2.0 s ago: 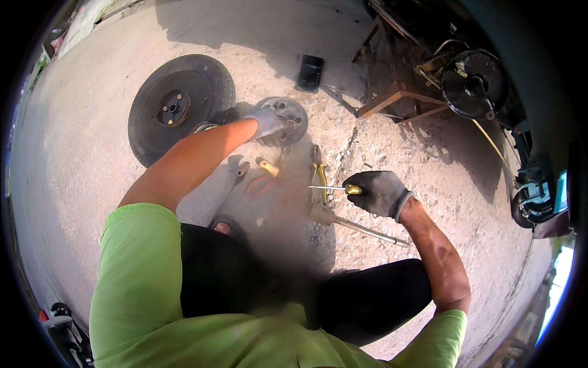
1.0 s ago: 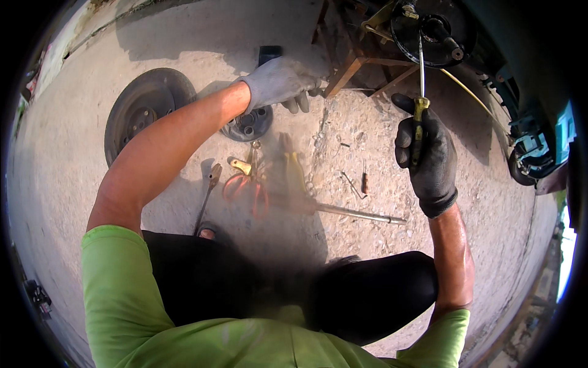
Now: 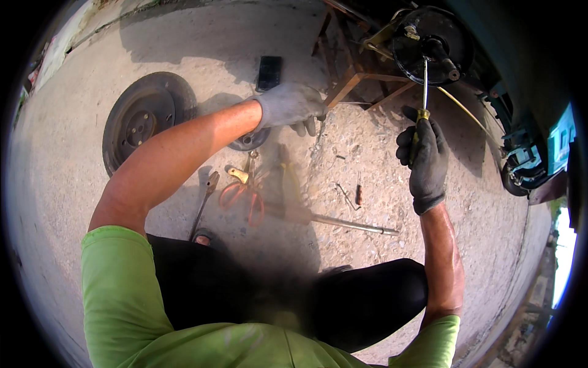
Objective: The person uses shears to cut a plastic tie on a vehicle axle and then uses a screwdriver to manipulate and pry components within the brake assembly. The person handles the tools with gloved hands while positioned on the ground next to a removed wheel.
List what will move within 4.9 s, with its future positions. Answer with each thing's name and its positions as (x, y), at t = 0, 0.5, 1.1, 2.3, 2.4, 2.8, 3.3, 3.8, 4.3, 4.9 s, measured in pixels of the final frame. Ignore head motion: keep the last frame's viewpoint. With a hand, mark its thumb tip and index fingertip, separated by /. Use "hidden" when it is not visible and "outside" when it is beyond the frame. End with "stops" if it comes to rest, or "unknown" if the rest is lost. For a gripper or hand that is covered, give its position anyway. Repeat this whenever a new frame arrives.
yellow-handled screwdriver: (424, 114) (433, 118) (444, 116) (449, 109) (449, 109) (449, 106) (452, 106) (441, 111) (417, 104) (396, 91)
left hand: (325, 111)/(325, 115) (365, 101)/(362, 107) (444, 95)/(438, 102) (451, 82)/(442, 98) (450, 83)/(441, 98) (449, 101)/(443, 108) outside (421, 8)/outside (426, 14)/(443, 8) (391, 119)/(381, 89)
right hand: (425, 119)/(407, 114) (429, 122)/(423, 119) (437, 120)/(435, 116) (452, 120)/(436, 120) (452, 119)/(437, 120) (452, 114)/(439, 118) (456, 114)/(439, 117) (443, 118)/(422, 130) (417, 109)/(389, 124) (398, 101)/(373, 101)

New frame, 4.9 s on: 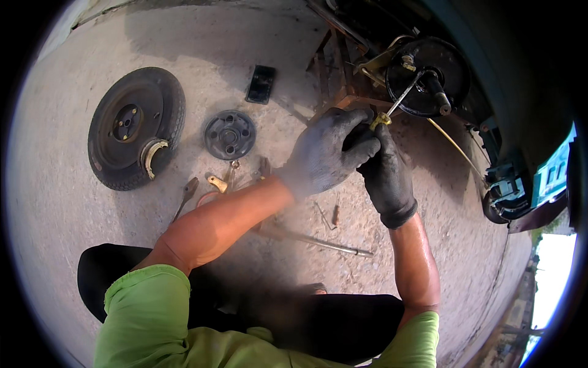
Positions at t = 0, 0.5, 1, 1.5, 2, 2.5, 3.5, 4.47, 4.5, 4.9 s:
yellow-handled screwdriver: (383, 119) (377, 128) (379, 121) (361, 103) (362, 104) (364, 73) (361, 80) (361, 88) (360, 88) (360, 102)
left hand: (374, 147)/(368, 116) (373, 147)/(373, 128) (371, 138)/(385, 98) (357, 119)/(375, 88) (359, 123)/(375, 93) (353, 84)/(384, 67) (359, 87)/(379, 72) (358, 105)/(381, 75) (358, 103)/(382, 73) (365, 116)/(377, 85)
right hand: (384, 130)/(359, 127) (466, 121)/(453, 110) (463, 62)/(436, 48) (450, 66)/(444, 51) (456, 66)/(447, 52) (453, 63)/(442, 47) (442, 74)/(451, 50) (458, 63)/(449, 47) (457, 63)/(448, 46) (452, 72)/(448, 55)

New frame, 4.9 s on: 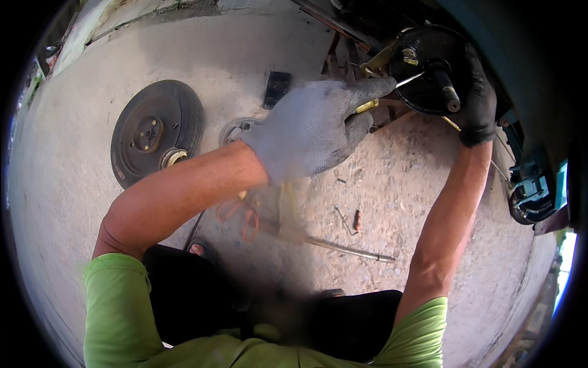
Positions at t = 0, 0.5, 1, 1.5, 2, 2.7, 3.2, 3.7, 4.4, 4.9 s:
yellow-handled screwdriver: (370, 104) (377, 122) (384, 108) (390, 112) (365, 131) (316, 218) (316, 193) stops
left hand: (371, 120)/(382, 85) (380, 135)/(386, 100) (368, 127)/(389, 92) (400, 124)/(401, 86) (371, 146)/(374, 110) (312, 225)/(315, 212) (292, 179)/(290, 175) (291, 187)/(290, 180) (287, 185)/(286, 181) (285, 183)/(285, 178)
right hand: (465, 63)/(459, 45) (472, 58)/(453, 43) (475, 74)/(460, 44) (451, 65)/(462, 43) (460, 59)/(457, 41) (450, 70)/(454, 43) (487, 58)/(463, 41) (476, 61)/(456, 46) stops

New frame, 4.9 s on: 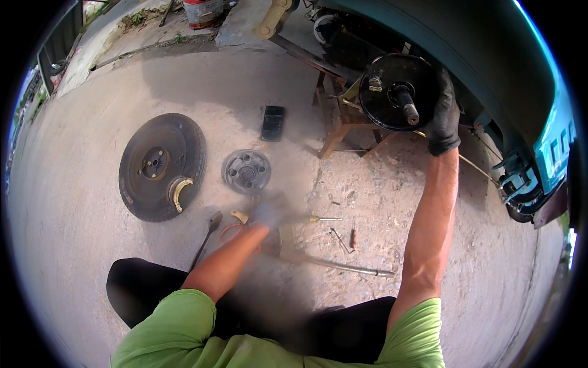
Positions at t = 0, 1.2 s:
left hand: (287, 210)/(287, 206) (348, 226)/(346, 226)
right hand: (444, 83)/(434, 66) (438, 111)/(440, 97)

